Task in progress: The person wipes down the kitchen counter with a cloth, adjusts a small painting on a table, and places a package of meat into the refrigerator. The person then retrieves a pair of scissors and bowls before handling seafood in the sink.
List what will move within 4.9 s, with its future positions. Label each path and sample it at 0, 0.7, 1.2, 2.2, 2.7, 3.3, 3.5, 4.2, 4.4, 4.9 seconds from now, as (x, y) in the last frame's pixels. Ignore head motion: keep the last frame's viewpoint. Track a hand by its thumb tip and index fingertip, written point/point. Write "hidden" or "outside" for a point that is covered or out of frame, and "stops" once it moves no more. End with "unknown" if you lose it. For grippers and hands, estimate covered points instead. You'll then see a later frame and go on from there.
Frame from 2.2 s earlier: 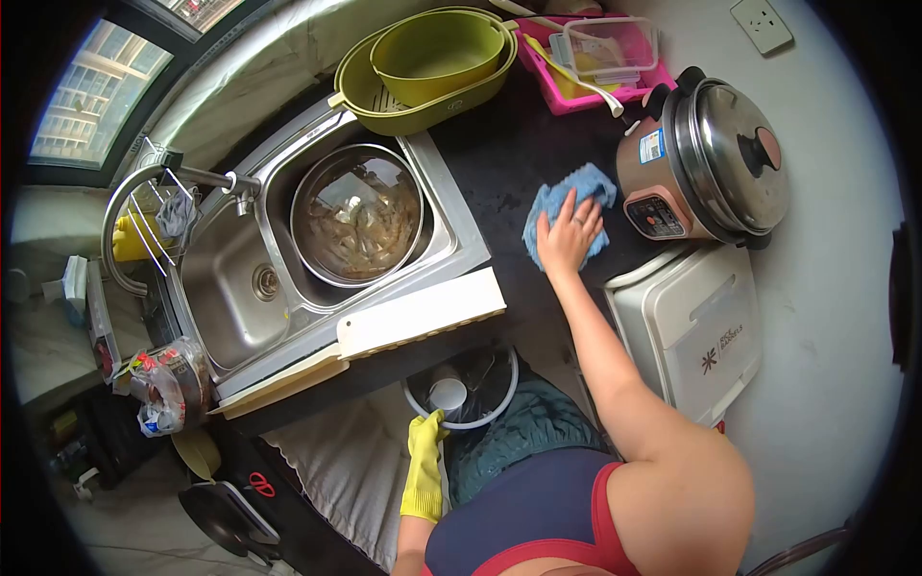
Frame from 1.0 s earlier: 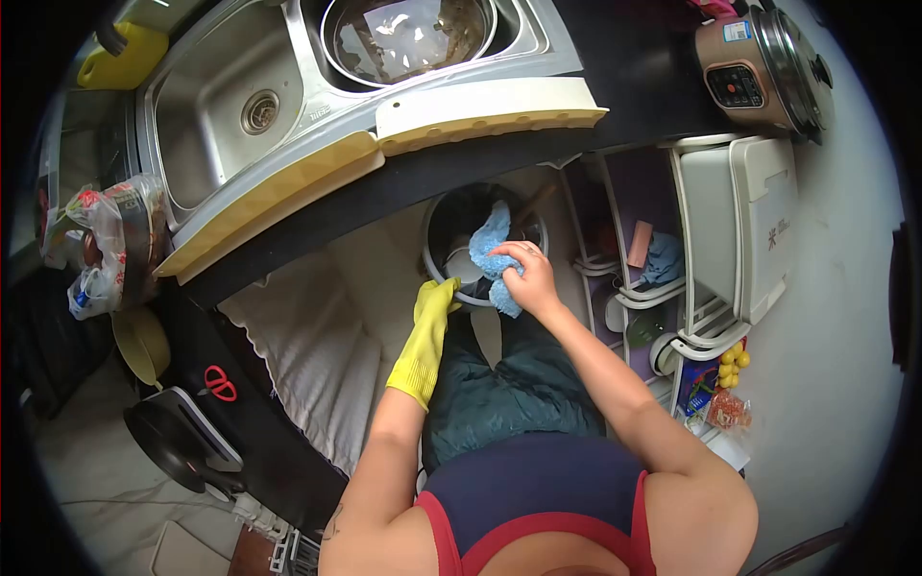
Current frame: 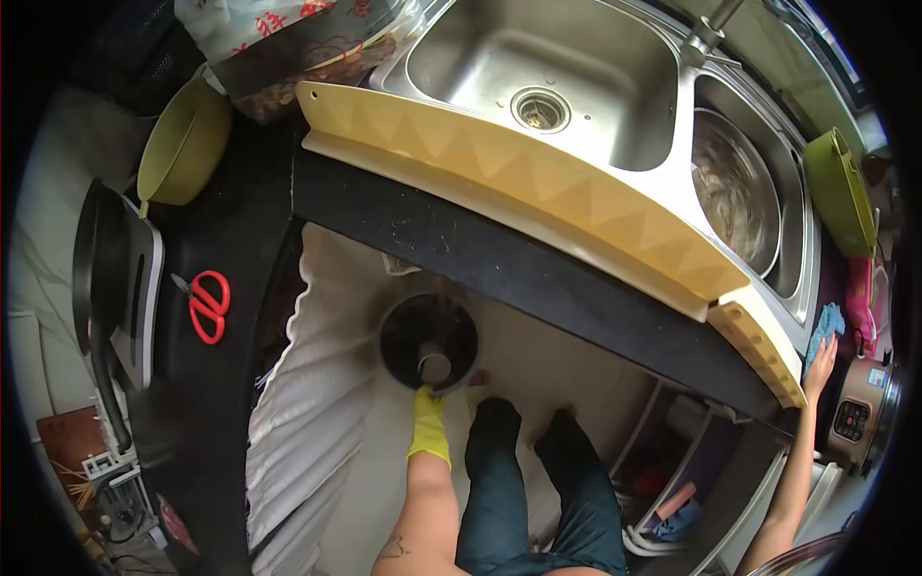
blue cleaning cloth: (827, 328) (820, 346) stops
round trash bin with black liner: (428, 341) (401, 332) stops
green nested colander and basin: (840, 192) (840, 192) (844, 198) (683, 544) (710, 450) (694, 445) (711, 448) hidden hidden hidden
left hand: (427, 381)/(430, 375) (404, 398)/(407, 408) (629, 406)/(615, 417) (841, 443)/(798, 459) (839, 429)/(802, 445) (821, 423)/(796, 450) (829, 417)/(805, 444) (704, 96)/(723, 156) (570, 29)/(594, 82) outside/(626, 9)
right hand: (822, 342)/(832, 331) (836, 286)/(838, 284) (842, 219)/(833, 215) outside/(634, 575) (699, 477)/(692, 472) (693, 471)/(683, 469) (699, 475)/(690, 477) (744, 444)/(739, 455) (789, 419)/(783, 429) (834, 333)/(832, 347)

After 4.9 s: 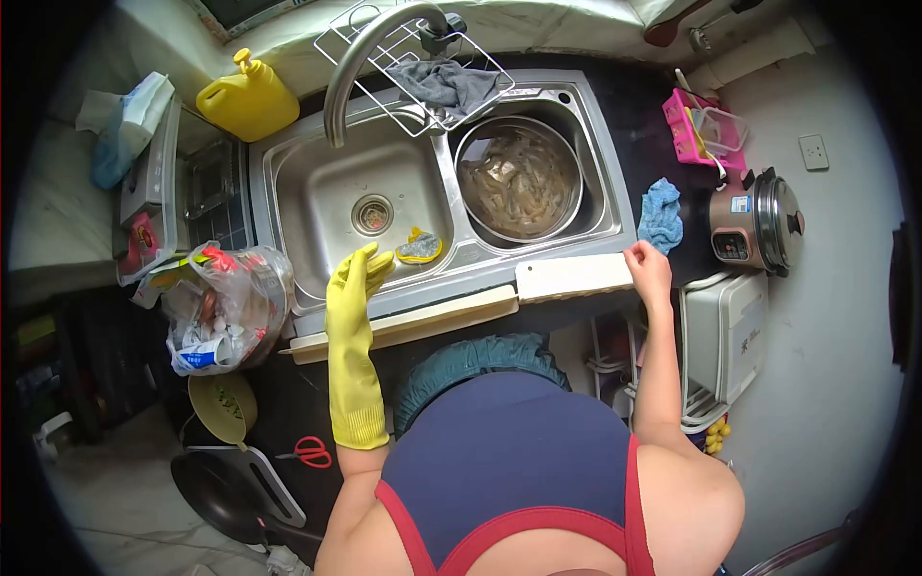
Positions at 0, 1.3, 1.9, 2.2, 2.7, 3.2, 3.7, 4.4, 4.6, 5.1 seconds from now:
red-handled scissors: (308, 452) hidden (306, 458) (318, 438) (430, 547) outside outside outside outside outside
left hand: (357, 252)/(375, 247) (345, 414)/(369, 402) outside/(506, 570) outside outside outside outside outside outside outside
right hand: (627, 251)/(633, 256) (460, 244)/(468, 241) (328, 455)/(305, 455) (331, 439)/(321, 436) (380, 540)/(375, 538) outside outside outside outside outside

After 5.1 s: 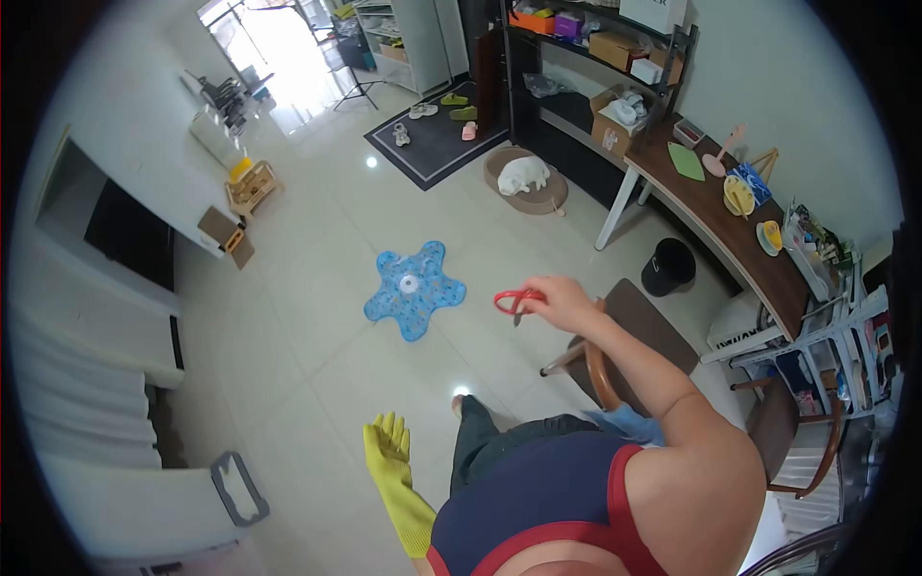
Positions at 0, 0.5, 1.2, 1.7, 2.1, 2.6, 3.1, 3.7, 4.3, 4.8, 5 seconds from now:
red-handled scissors: (517, 302) (464, 132) (417, 48) (442, 20) outside outside hidden hidden hidden hidden hidden
left hand: (364, 427)/(380, 417) (387, 164)/(399, 170) (416, 59)/(422, 55) (437, 26)/(439, 30) outside outside (496, 11)/(502, 13) (467, 80)/(469, 88) (549, 275)/(542, 297) (643, 496)/(628, 506) (716, 470)/(706, 484)
right hand: (524, 305)/(523, 299) (470, 129)/(471, 127) (420, 40)/(421, 39) (446, 14)/(448, 14) (469, 15)/(477, 12) (449, 25)/(458, 23) (433, 42)/(443, 41) (406, 13)/(412, 4) (505, 75)/(527, 65) outside outside

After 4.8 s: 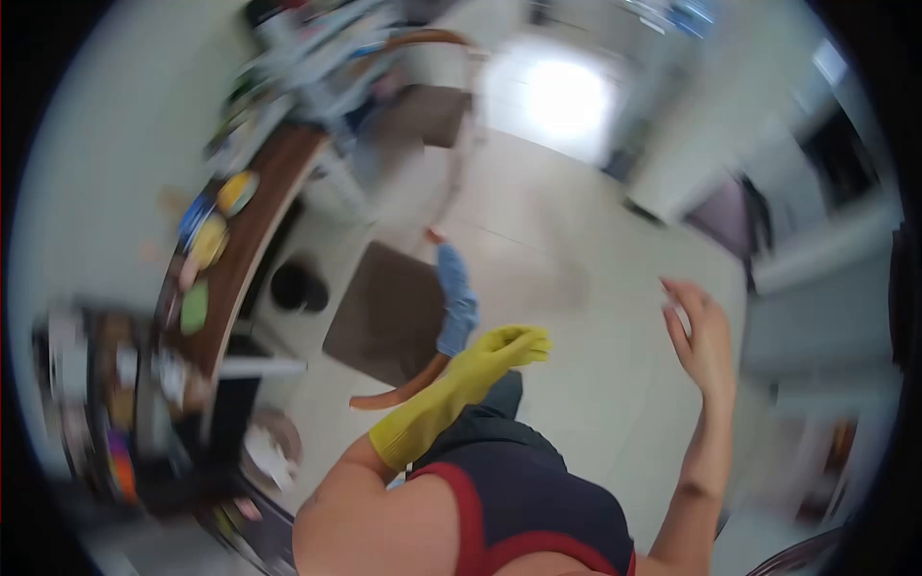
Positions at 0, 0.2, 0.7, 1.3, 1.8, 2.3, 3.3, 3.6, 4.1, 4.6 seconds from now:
small blue moon painting: (196, 219) (196, 219) (196, 219) (196, 219) (196, 229) (181, 215) (174, 217) (178, 215) (183, 208) (184, 218)
left hand: (526, 335)/(541, 335) (474, 222)/(492, 223) (371, 166)/(380, 158) (284, 207)/(288, 201) (259, 245)/(266, 248) (232, 232)/(243, 234) (229, 233)/(244, 236) (228, 234)/(242, 237) (227, 235)/(242, 237) (214, 227)/(231, 231)
right hand: (672, 309)/(667, 284) (623, 236)/(624, 237) (496, 86)/(503, 86) (260, 132)/(256, 142) (201, 204)/(205, 205) (190, 194)/(193, 193) (188, 212)/(189, 209) (191, 210)/(193, 212) (196, 200)/(194, 202) (202, 206)/(196, 209)

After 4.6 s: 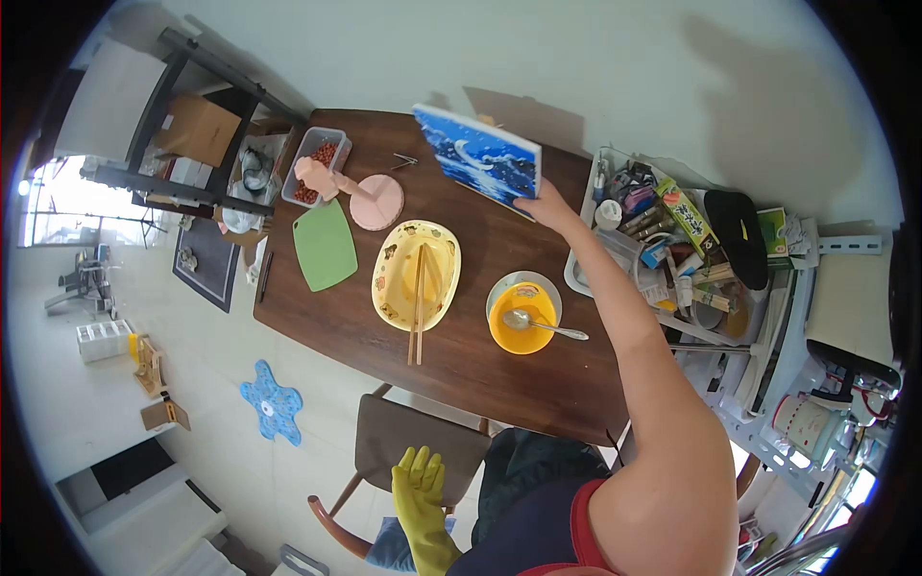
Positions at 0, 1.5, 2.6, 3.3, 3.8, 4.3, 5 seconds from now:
small blue moon painting: (481, 158) (497, 155) (511, 160) (537, 162) (531, 173) stops
small wooden easel: hidden (501, 196) (505, 200) (522, 201) (514, 207) (514, 207) hidden
left hand: (392, 471)/(410, 452) (395, 475)/(414, 453) (393, 501)/(410, 478) unknown
right hand: (513, 203)/(508, 179) (531, 192)/(534, 182) (503, 98)/(516, 104) (522, 103)/(529, 127) (563, 110)/(574, 92) (587, 550)/(591, 538) outside

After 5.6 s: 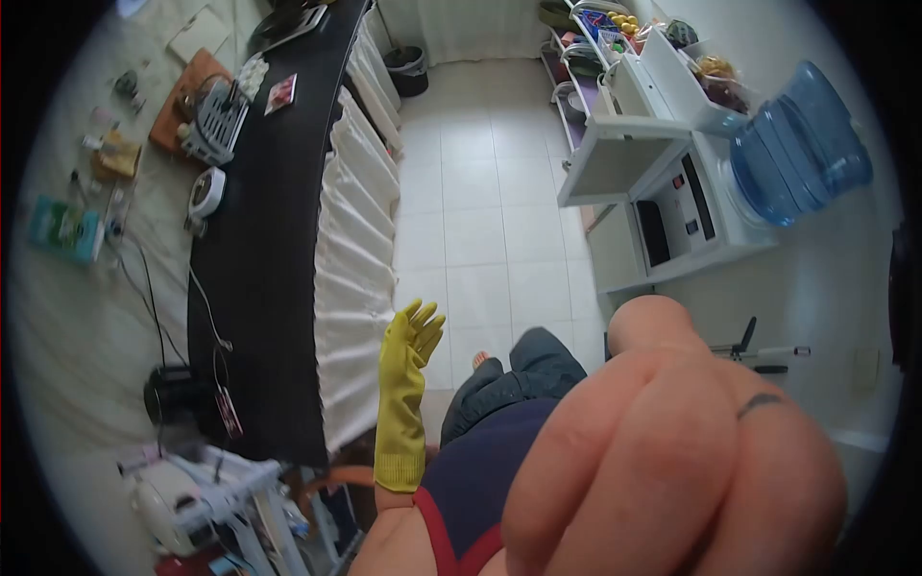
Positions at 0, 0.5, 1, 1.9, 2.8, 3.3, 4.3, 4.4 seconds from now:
package of red meat: (281, 94) (281, 94) (281, 94) (280, 102) (378, 246) (666, 530) (793, 542) (803, 540)
left hand: (399, 314)/(417, 303) (401, 68)/(415, 72) (361, 12)/(367, 16) (347, 82)/(351, 94) (412, 255)/(422, 286) (679, 509)/(651, 522) (798, 528)/(790, 527) (805, 529)/(798, 528)
right hand: (659, 465)/(641, 462) outside outside (278, 101)/(287, 98) (350, 286)/(368, 286) (535, 542)/(542, 539) outside outside

